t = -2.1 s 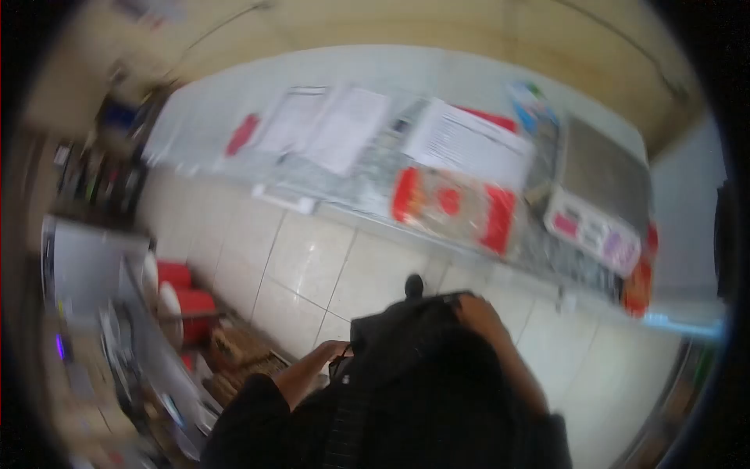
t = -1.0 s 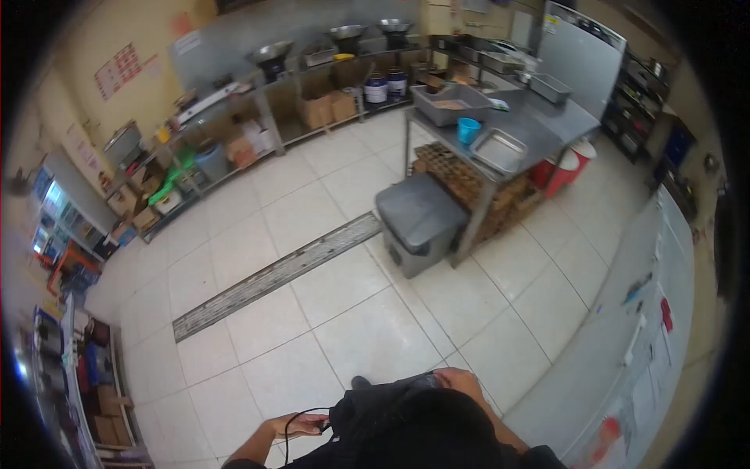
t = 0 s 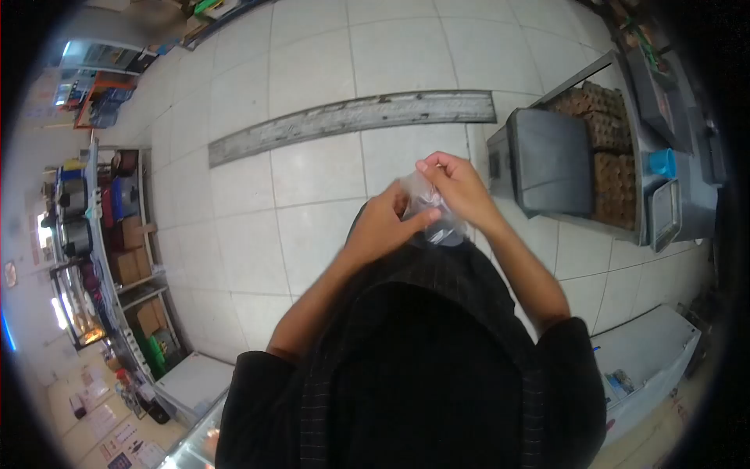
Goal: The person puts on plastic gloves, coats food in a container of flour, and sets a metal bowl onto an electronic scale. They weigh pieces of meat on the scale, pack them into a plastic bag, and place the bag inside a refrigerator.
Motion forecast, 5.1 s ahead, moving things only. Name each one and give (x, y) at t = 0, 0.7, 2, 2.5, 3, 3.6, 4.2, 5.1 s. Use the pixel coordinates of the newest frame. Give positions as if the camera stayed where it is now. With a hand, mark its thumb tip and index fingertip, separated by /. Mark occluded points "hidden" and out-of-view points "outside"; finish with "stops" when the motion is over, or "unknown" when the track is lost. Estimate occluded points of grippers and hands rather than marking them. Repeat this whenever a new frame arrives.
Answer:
clear plastic glove: (427, 205) outside hidden hidden hidden hidden hidden hidden
left hand: (419, 206)/(415, 190) outside unknown
right hand: (426, 163)/(426, 172) outside unknown

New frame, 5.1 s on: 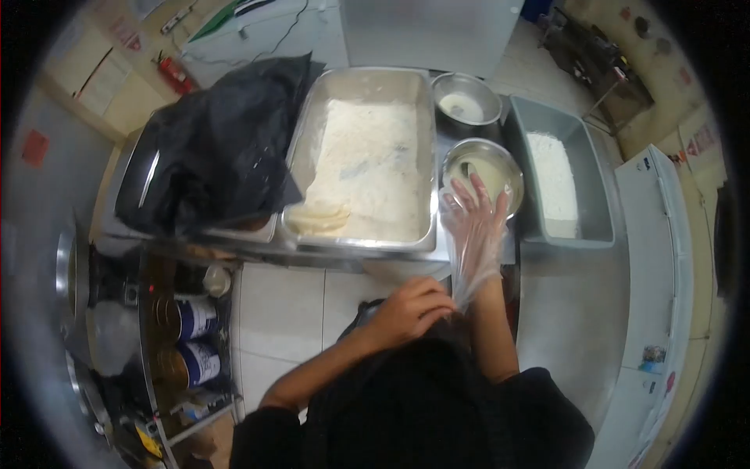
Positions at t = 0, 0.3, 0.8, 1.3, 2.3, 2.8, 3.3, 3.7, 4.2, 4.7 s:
round steel bowl with white residue: (466, 101) (466, 102) (467, 85) (486, 46) outside outside outside outside outside outside
flour-coated used glove: (316, 218) (316, 218) (331, 209) (278, 179) outside outside outside outside outside outside
left hand: (446, 314)/(449, 306) (363, 254)/(361, 249) (307, 211)/(303, 213) (242, 193)/(235, 190) outside outside outside outside outside outside
right hand: (507, 189)/(472, 176) (495, 115)/(490, 120) (479, 106)/(478, 107) (511, 83)/(510, 81) outside outside outside outside outside outside

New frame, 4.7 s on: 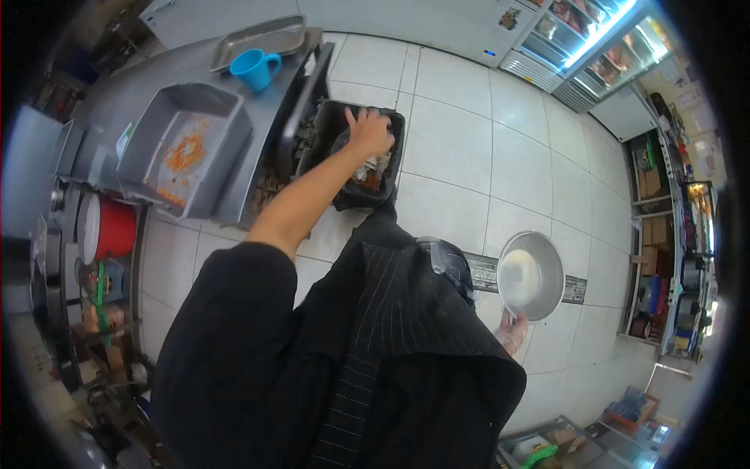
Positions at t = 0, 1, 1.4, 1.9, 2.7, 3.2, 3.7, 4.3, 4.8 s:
round steel bowl with white residue: (530, 276) (93, 315) (85, 300) (59, 301) (64, 320) (72, 321) (76, 325) (74, 326) (81, 333)
left hand: (390, 144)/(385, 130) (93, 364)/(101, 344) (90, 328)/(96, 324) (69, 335)/(71, 330) (61, 328)/(65, 328) (66, 323)/(70, 322) (70, 324)/(75, 323) (70, 327)/(74, 327) (77, 332)/(82, 333)
right hand: (522, 313)/(521, 309) (104, 298)/(109, 291) (87, 278)/(88, 276) (58, 279)/(61, 278) (31, 259)/(34, 260) (47, 270)/(52, 271) (46, 266)/(50, 267) (46, 263)/(47, 265) (47, 244)/(49, 238)

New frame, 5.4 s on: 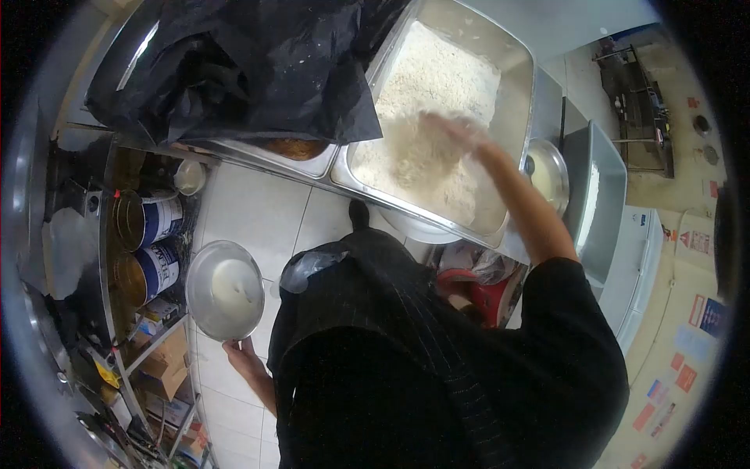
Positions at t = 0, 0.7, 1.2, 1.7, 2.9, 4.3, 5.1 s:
round steel bowl with white residue: (225, 291) (231, 294) (230, 297) (232, 298) (230, 297) (240, 304) (249, 306)
left hand: (230, 339)/(232, 331) (232, 342)/(238, 334) (232, 346)/(239, 338) (234, 346)/(240, 337) (231, 346)/(237, 337) (249, 351)/(251, 347) (249, 354)/(253, 347)
right hand: (423, 127)/(426, 131) (440, 121)/(431, 122) (466, 98)/(461, 98) (424, 132)/(426, 125) (466, 97)/(466, 99) (415, 176)/(407, 168) (384, 189)/(368, 178)

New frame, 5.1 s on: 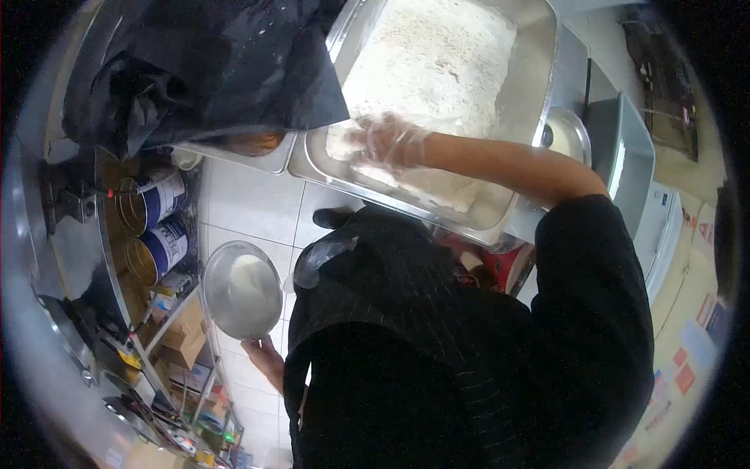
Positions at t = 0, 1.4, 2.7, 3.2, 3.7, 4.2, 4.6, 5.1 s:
round steel bowl with white residue: (243, 290) (229, 280) (244, 300) (254, 344) (253, 400) (281, 432) (297, 457) (295, 463)
left hand: (245, 338)/(250, 330) (234, 331)/(239, 324) (249, 345)/(253, 337) (273, 382)/(275, 377) (277, 420)/(280, 418) (302, 449)/(302, 448) (312, 465)/(313, 463) outside/(322, 467)
right hand: (370, 165)/(352, 153) (348, 126)/(335, 121) (466, 23)/(454, 9) (368, 52)/(365, 3) (235, 431)/(229, 426) (245, 442)/(242, 435) (279, 459)/(277, 455) (284, 464)/(282, 462)

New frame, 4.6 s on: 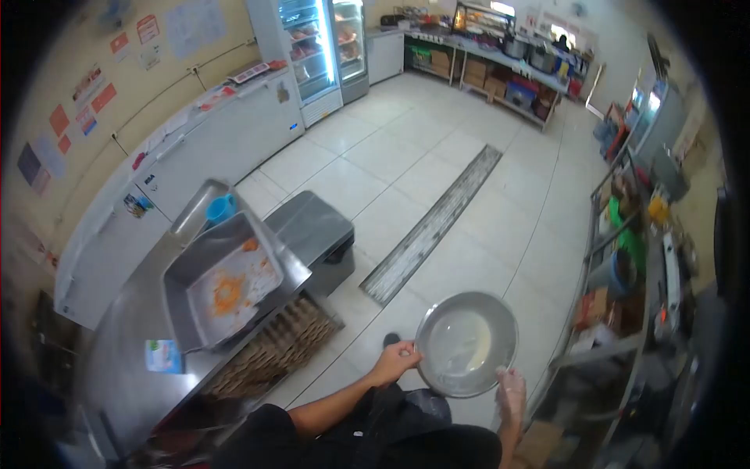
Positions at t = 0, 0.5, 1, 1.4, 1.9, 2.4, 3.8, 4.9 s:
round steel bowl with white residue: (466, 344) (523, 227) (455, 120) (397, 86) (335, 72) (265, 58) (244, 67) (244, 67)
left hand: (422, 351)/(416, 356) (464, 225)/(457, 235) (432, 122)/(436, 132) (347, 106)/(349, 112) (308, 91)/(308, 96) (282, 136)/(283, 139) (264, 69)/(265, 67) (264, 70)/(265, 69)
right hand: (502, 372)/(503, 373) (542, 246)/(544, 253) (476, 125)/(478, 129) (412, 83)/(414, 85) (346, 66)/(348, 68) (275, 52)/(276, 54) (280, 72)/(284, 75) (277, 70)/(277, 72)

